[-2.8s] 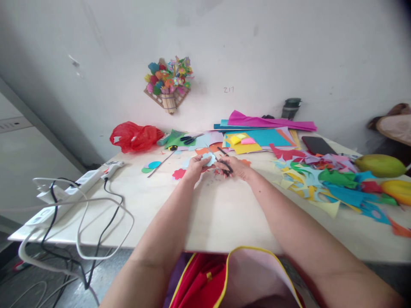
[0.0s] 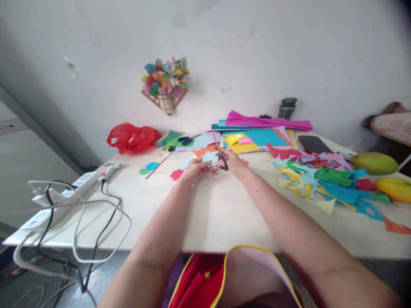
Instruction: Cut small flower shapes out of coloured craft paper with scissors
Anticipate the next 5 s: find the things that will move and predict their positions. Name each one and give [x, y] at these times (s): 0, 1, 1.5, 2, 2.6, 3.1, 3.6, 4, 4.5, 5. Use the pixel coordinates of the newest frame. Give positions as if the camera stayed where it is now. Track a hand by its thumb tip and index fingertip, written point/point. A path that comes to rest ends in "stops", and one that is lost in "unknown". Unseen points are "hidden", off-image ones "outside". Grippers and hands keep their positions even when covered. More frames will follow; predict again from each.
black-handled scissors: [220, 153] [218, 161] stops
light blue paper flower: [210, 159] [203, 152] [204, 154] [204, 155] [204, 156] [204, 156] [205, 156] [205, 157] stops
left hand: [213, 161]/[211, 161] [207, 156]/[203, 157] [207, 157]/[205, 157] stops
right hand: [214, 164]/[216, 155] [213, 166]/[217, 167] stops

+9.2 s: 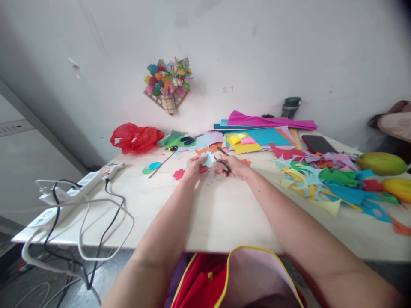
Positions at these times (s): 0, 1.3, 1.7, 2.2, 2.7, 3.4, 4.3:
black-handled scissors: [220, 162] [226, 155] [222, 154] [224, 157] [222, 157] [219, 163] [216, 164]
left hand: [209, 155]/[203, 159] [216, 161]/[211, 164] [215, 161]/[212, 161] [210, 157]/[206, 159] stops
right hand: [210, 165]/[217, 167] [218, 162]/[222, 155] [215, 163]/[219, 156] [214, 162]/[220, 160] [215, 162]/[218, 161] [213, 166]/[217, 167] [210, 165]/[214, 168]

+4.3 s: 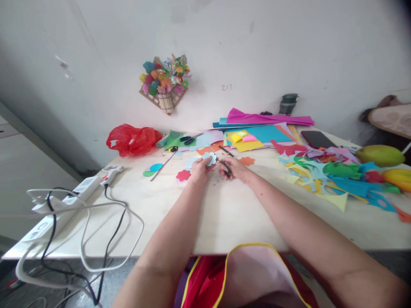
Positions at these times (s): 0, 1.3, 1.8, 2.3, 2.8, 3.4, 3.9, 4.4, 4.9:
black-handled scissors: [221, 163] [221, 162] [220, 163] [219, 163] [220, 163] [221, 162] [228, 151] [228, 151] [223, 154]
right hand: [214, 164]/[218, 167] [212, 164]/[218, 168] [211, 165]/[217, 168] [212, 166]/[216, 168] [212, 166]/[217, 168] [212, 167]/[218, 165] [218, 160]/[225, 154] [219, 159]/[226, 154] [215, 162]/[221, 156]

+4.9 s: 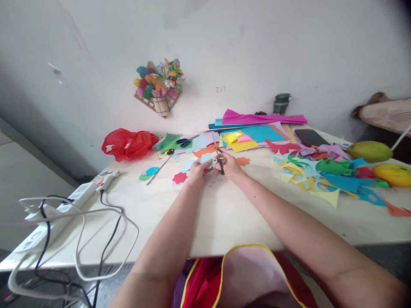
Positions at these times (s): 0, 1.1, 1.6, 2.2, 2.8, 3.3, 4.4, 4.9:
black-handled scissors: [218, 156] [224, 152] [220, 162] stops
right hand: [210, 164]/[216, 158] [215, 161]/[221, 155] [212, 166]/[218, 169] [212, 168]/[220, 171] stops

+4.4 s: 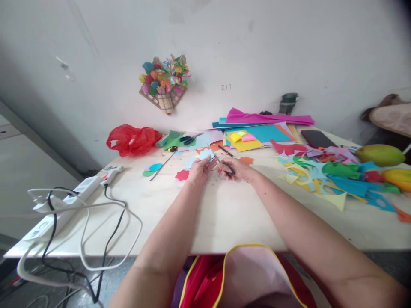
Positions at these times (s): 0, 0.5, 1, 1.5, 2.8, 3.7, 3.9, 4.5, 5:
black-handled scissors: [221, 163] [221, 163] [221, 163] [221, 163] [225, 155] [229, 151] [227, 156] [227, 162] [227, 162]
right hand: [214, 167]/[220, 169] [214, 167]/[220, 170] [214, 167]/[220, 170] [215, 168]/[221, 171] [214, 165]/[220, 159] [221, 158]/[226, 156] [220, 162]/[224, 164] [220, 165]/[226, 169] [221, 167]/[225, 170]

